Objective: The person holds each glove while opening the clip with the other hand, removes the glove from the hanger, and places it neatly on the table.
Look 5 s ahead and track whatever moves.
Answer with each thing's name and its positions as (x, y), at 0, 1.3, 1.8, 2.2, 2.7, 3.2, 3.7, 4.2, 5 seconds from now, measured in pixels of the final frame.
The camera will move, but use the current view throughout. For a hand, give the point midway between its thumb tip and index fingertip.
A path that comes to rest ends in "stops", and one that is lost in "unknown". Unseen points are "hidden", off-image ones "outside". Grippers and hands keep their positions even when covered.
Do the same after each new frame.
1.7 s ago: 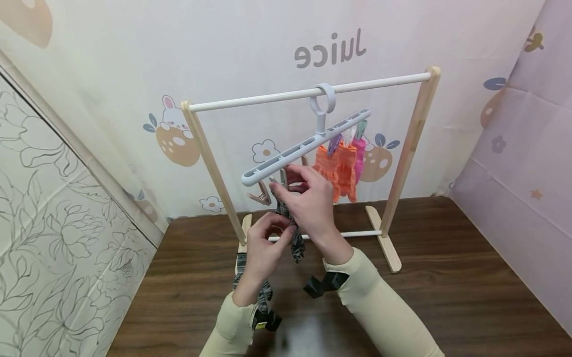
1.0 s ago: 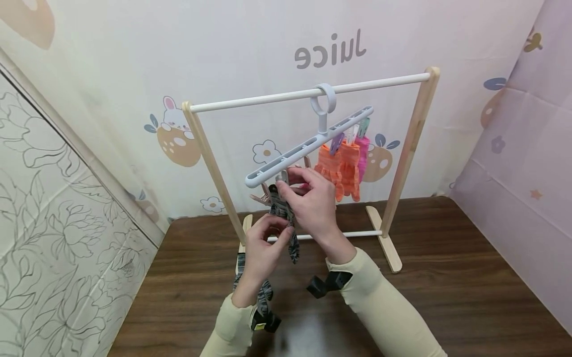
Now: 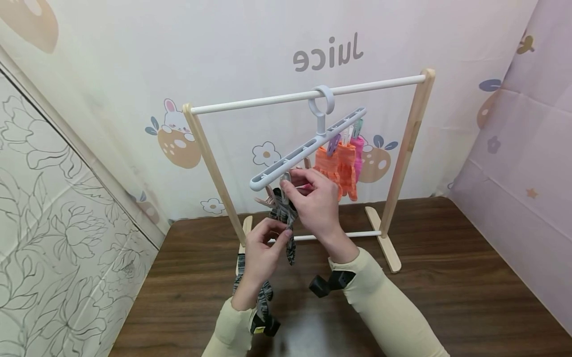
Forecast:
gray striped glove: (285, 223) (290, 236) (291, 237) (286, 241) (287, 246) (290, 253) (293, 259) (297, 265) (291, 276)
left hand: (297, 230) (287, 236) (288, 238) (286, 240) (288, 243) (291, 247) (295, 253) (299, 258) (294, 265)

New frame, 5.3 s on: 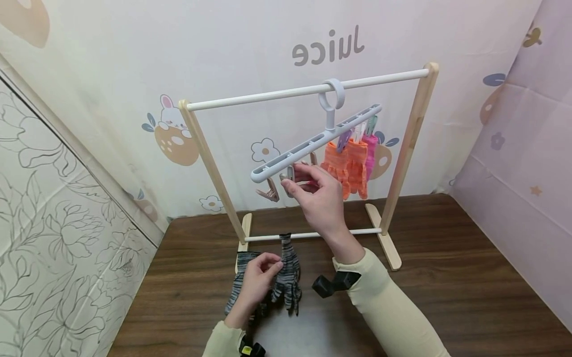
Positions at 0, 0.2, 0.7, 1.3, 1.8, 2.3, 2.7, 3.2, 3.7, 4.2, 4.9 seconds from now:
left hand: (290, 264) (288, 265) (285, 270) (284, 272) (283, 272) (282, 272) (280, 269) (279, 266) (278, 262) (278, 256) (292, 240)
right hand: (296, 174) (296, 175) (298, 176) (299, 176) (300, 175) (301, 176) (303, 177) (309, 180) (321, 187) (344, 197) (361, 209)

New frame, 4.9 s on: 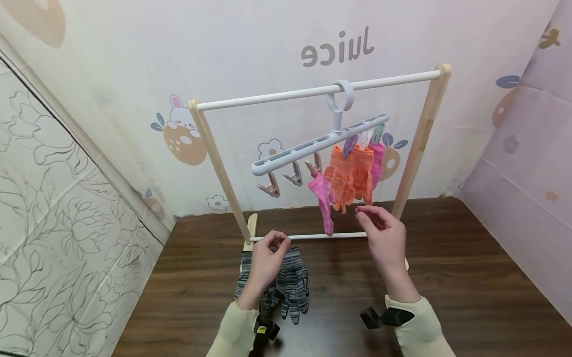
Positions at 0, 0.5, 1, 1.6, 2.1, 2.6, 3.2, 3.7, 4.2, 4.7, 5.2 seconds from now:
left hand: (298, 241) (304, 233) (312, 224) (317, 216) (321, 205) (324, 199) (321, 200) (319, 201) (319, 203) stops
right hand: (369, 211) (375, 222) (380, 229) (384, 235) (381, 236) (381, 236) (380, 233) (374, 226) (363, 211) (355, 191) (344, 178)

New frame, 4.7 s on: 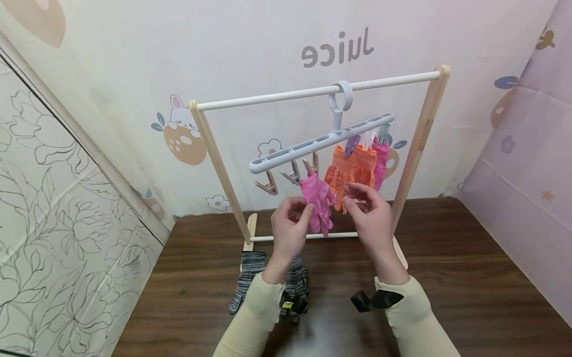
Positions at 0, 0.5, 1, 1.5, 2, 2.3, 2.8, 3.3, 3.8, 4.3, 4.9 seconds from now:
pink glove: (318, 202) (319, 203) (319, 204) (318, 206) (319, 207) (318, 209) (317, 209) (314, 210) (314, 224) (310, 231) (312, 240)
left hand: (320, 204) (320, 205) (322, 205) (323, 206) (323, 206) (322, 207) (321, 208) (319, 210) (318, 216) (315, 222) (317, 231)
right hand: (355, 191) (344, 177) (332, 166) (324, 163) (323, 163) (322, 163) (324, 163) (323, 161) (323, 162) (327, 164) (325, 166)

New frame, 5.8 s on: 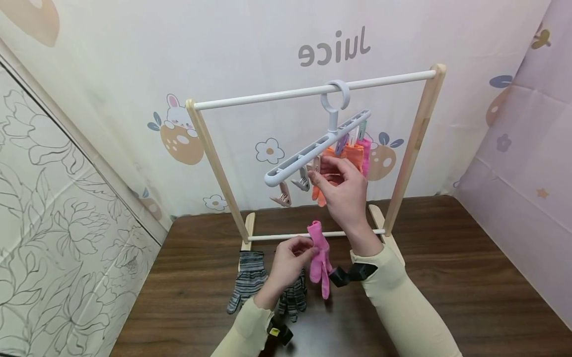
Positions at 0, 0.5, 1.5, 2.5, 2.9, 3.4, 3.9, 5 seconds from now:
pink glove: (320, 258) (322, 269) (323, 281) stops
orange glove: (325, 178) (325, 178) (325, 178) (325, 178) (325, 178) (325, 178) (325, 178) (341, 180)
left hand: (326, 248) (329, 257) (322, 265) (313, 264) (308, 256) (308, 255) (307, 255) (319, 263)
right hand: (323, 165) (324, 165) (325, 166) (326, 166) (324, 169) (322, 177) (336, 187) (357, 183)

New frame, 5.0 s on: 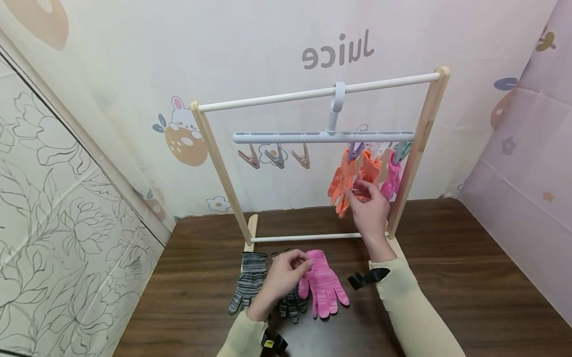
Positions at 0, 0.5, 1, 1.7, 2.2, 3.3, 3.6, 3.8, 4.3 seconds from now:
orange glove: (345, 181) (341, 185) (337, 190) (334, 195) (331, 198) (343, 208) stops
left hand: (321, 265) (320, 262) (319, 256) (317, 248) (316, 247) (326, 210) (338, 194) (343, 186) (357, 167)
right hand: (361, 185) (360, 189) (356, 193) (352, 198) (349, 201) (353, 205) stops

